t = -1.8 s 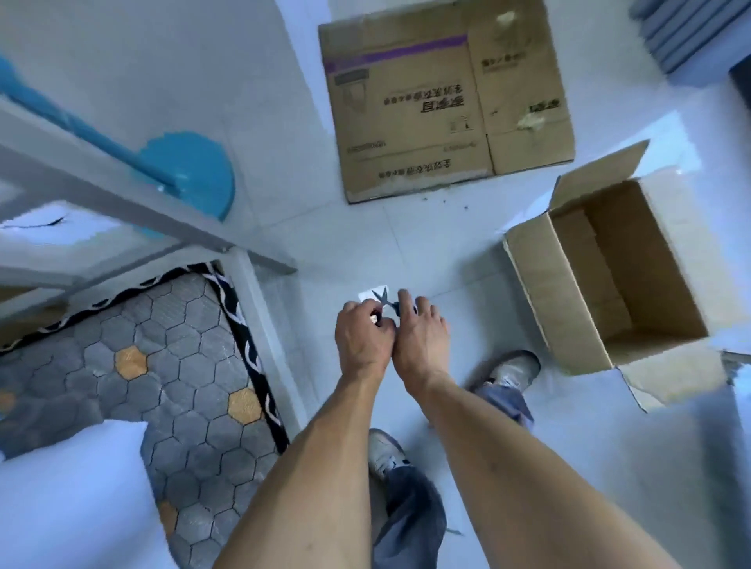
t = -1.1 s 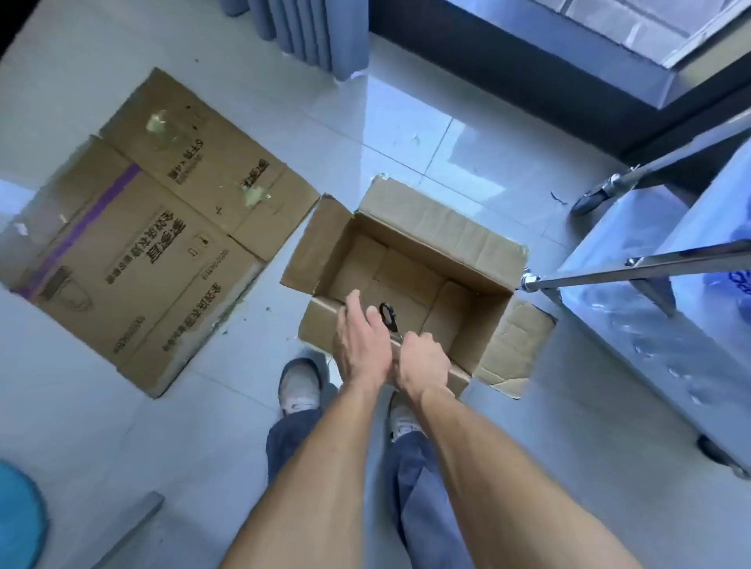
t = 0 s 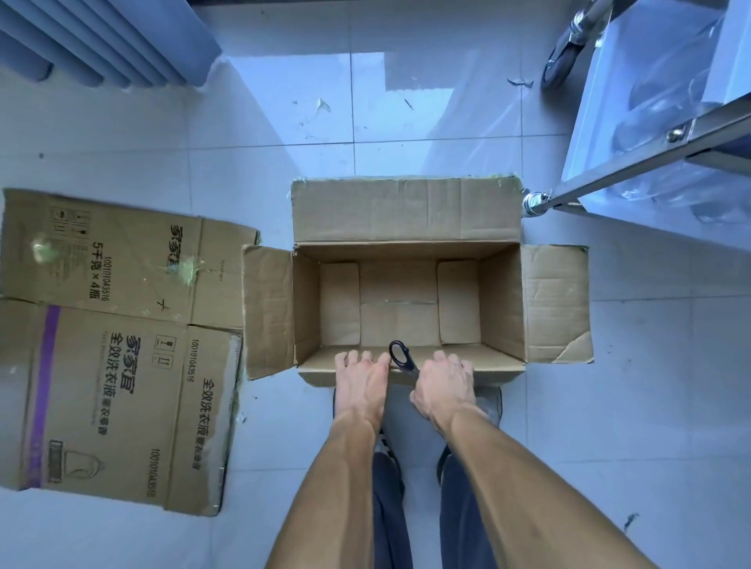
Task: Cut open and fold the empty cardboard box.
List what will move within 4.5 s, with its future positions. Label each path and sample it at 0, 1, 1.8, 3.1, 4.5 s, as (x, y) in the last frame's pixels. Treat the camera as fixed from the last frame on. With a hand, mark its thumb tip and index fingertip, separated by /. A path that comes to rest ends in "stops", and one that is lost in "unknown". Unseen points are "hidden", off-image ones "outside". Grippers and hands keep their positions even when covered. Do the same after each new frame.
black-handled scissors: (407, 363) (417, 362) (417, 333) (464, 220) (307, 130)
CLEAR cardboard box with yellow-green tape: (406, 291) (384, 342) (363, 292) (381, 190) (307, 241)
left hand: (368, 379)/(382, 362) (395, 417)/(386, 424) (367, 392)/(360, 367) (362, 171)/(367, 150) (271, 288)/(264, 275)
right hand: (416, 383)/(426, 375) (431, 389)/(435, 390) (428, 367)/(434, 361) (449, 242)/(447, 243) (324, 150)/(319, 167)

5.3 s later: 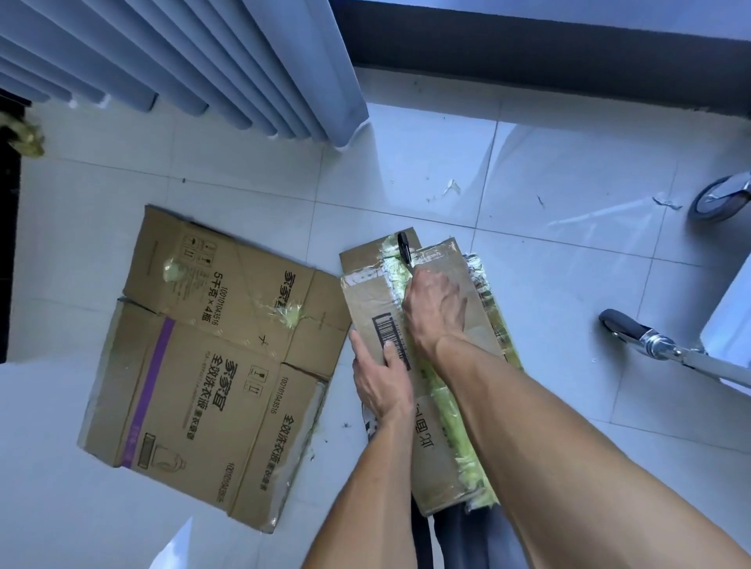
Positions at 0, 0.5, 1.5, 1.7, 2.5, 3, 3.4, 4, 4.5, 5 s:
black-handled scissors: (407, 258) (403, 266) (453, 354) (454, 350) (449, 418) (465, 421) (475, 430) (472, 430) (486, 437) (478, 439)
CLEAR cardboard box with yellow-green tape: (422, 364) (427, 372) (452, 368) (449, 368) (439, 387) (447, 383) (452, 381) (446, 384) (444, 369) (440, 379)
left hand: (385, 344)/(348, 332) (381, 354)/(345, 334) (421, 388)/(373, 374) (414, 384)/(368, 369) (393, 397)/(350, 380) (434, 367)/(363, 342) (453, 397)/(372, 348) (434, 397)/(358, 363) (439, 379)/(368, 342) (430, 393)/(369, 348)
right hand: (428, 283)/(420, 291) (423, 285)/(418, 293) (479, 400)/(468, 353) (473, 367)/(470, 384) (459, 434)/(457, 465) (471, 440)/(463, 451) (479, 450)/(478, 452) (466, 442)/(466, 467) (480, 441)/(476, 460) (466, 444)/(471, 464)

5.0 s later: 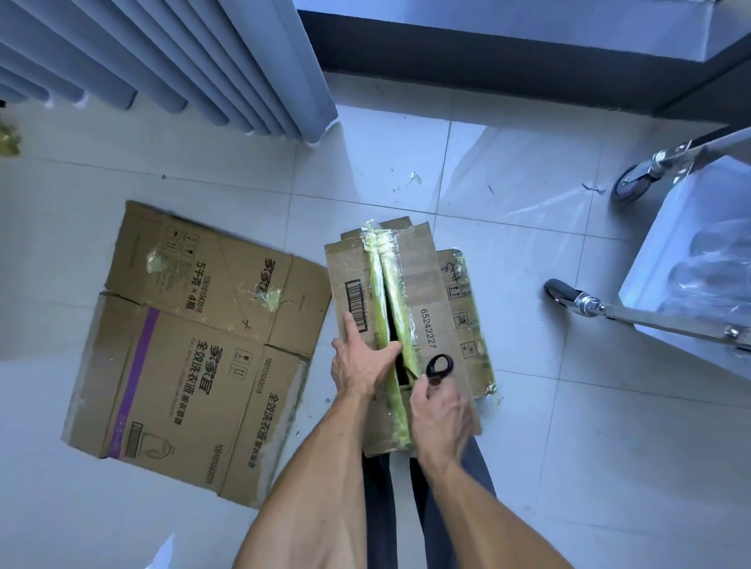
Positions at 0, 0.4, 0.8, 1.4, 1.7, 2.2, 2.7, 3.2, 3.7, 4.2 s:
black-handled scissors: (434, 372) (439, 321) (431, 326) (427, 328) (433, 320) (415, 292) (400, 303) (396, 306) (400, 301) (426, 292)
CLEAR cardboard box with yellow-green tape: (405, 332) (402, 335) (400, 333) (404, 333) (407, 332) (406, 331) (398, 338) (401, 342) (403, 356) (407, 358)
left hand: (396, 343)/(344, 311) (400, 347)/(346, 314) (393, 339)/(342, 310) (399, 345)/(348, 315) (406, 344)/(354, 314) (407, 338)/(353, 313) (392, 357)/(344, 323) (402, 359)/(350, 328) (401, 380)/(355, 340) (338, 396)/(321, 364)
right hand: (425, 376)/(429, 392) (443, 343)/(443, 322) (453, 359)/(442, 329) (442, 354)/(444, 336) (450, 345)/(447, 331) (405, 303)/(412, 288) (391, 284)/(394, 302) (384, 284)/(383, 301) (385, 290)/(390, 293) (413, 288)/(418, 298)

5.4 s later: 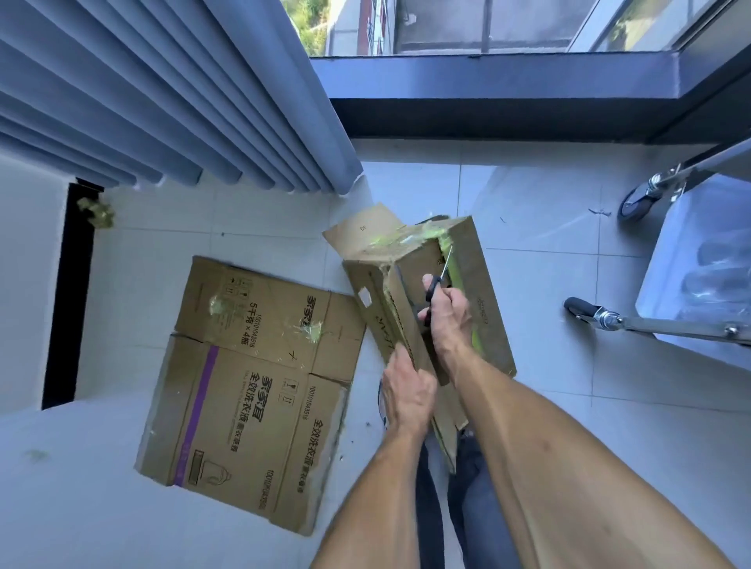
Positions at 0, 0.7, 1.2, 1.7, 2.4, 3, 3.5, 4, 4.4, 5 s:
black-handled scissors: (437, 285) (477, 325) (509, 355) (530, 360) (539, 359) (539, 349) (535, 344) (552, 383) (552, 395) (560, 378)
CLEAR cardboard box with yellow-green tape: (425, 311) (448, 323) (474, 327) (478, 330) (487, 329) (488, 331) (485, 328) (479, 344) (482, 350) (490, 341)
left hand: (415, 372)/(409, 357) (406, 350)/(396, 314) (467, 328)/(462, 305) (518, 319)/(505, 324) (516, 316)/(515, 324) (513, 324)/(518, 333) (500, 325)/(506, 326) (480, 347)/(473, 325) (489, 341)/(489, 346) (496, 337)/(510, 327)
right hand: (431, 275)/(428, 295) (463, 342)/(478, 336) (497, 356)/(498, 365) (519, 354)/(522, 372) (521, 365)/(532, 372) (523, 351)/(531, 357) (519, 346)/(528, 354) (535, 375)/(532, 385) (529, 392)/(536, 406) (542, 369)/(555, 383)

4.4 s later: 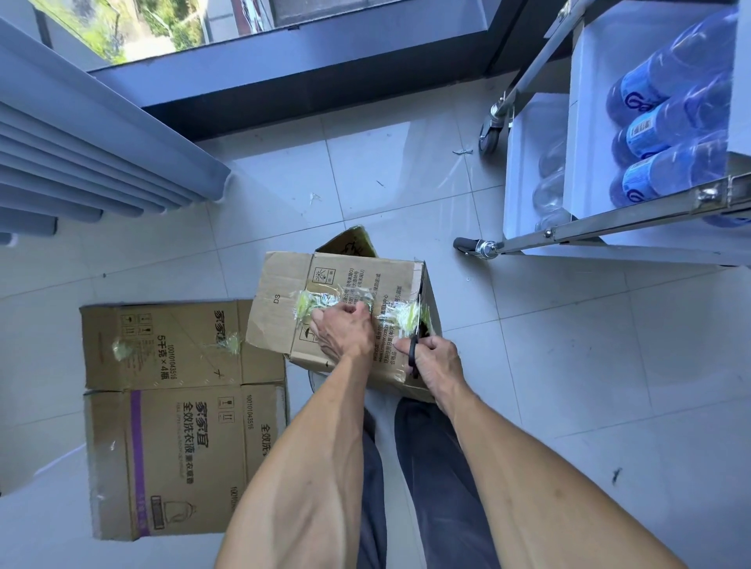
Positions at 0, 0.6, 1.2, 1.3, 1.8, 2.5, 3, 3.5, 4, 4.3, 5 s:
black-handled scissors: (414, 338) (418, 320) (420, 316) (422, 313) (425, 312) (417, 290) (410, 290) (403, 307) (441, 283) (417, 291) (435, 325)
CLEAR cardboard box with yellow-green tape: (352, 317) (356, 308) (358, 294) (358, 295) (364, 297) (364, 300) (364, 301) (363, 298) (361, 307) (353, 307) (340, 335)
left hand: (357, 307)/(358, 311) (362, 301)/(372, 288) (401, 292)/(377, 263) (402, 293)/(377, 263) (403, 296)/(362, 270) (399, 303)/(363, 274) (383, 309)/(360, 273) (376, 300)/(355, 255) (399, 271)/(376, 286) (408, 249)/(399, 246) (396, 309)/(391, 269)
right hand: (392, 342)/(406, 352) (398, 318)/(418, 326) (397, 310)/(419, 327) (400, 307)/(421, 323) (406, 300)/(425, 322) (414, 292)/(427, 294) (412, 297)/(419, 293) (385, 301)/(403, 316) (434, 284)/(444, 286) (414, 301)/(414, 295) (422, 333)/(427, 337)

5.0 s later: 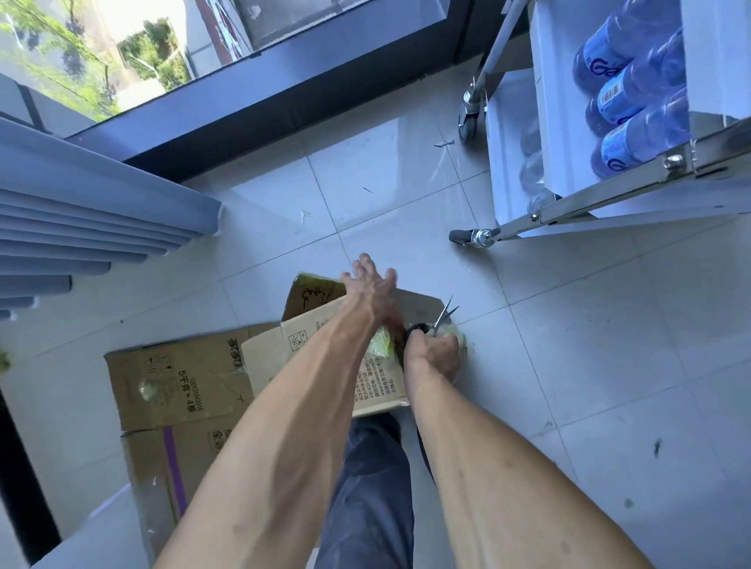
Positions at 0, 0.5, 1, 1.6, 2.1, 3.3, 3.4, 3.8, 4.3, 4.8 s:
black-handled scissors: (432, 327) (406, 332) (333, 355) (375, 351) (344, 356) (308, 546) outside outside outside outside
CLEAR cardboard box with yellow-green tape: (350, 346) (333, 364) (293, 391) (272, 383) (229, 332) (304, 242) stops
left hand: (392, 316)/(382, 277) (370, 339)/(369, 312) (230, 303)/(227, 310) (195, 391)/(187, 382) (250, 437)/(245, 431) (306, 536)/(308, 539) (316, 568)/outside outside outside outside
right hand: (419, 338)/(426, 341) (396, 341)/(404, 341) (328, 364)/(352, 349) (363, 359)/(384, 362) (327, 358)/(360, 364) (312, 540)/(313, 550) (313, 568)/(307, 558) outside outside outside

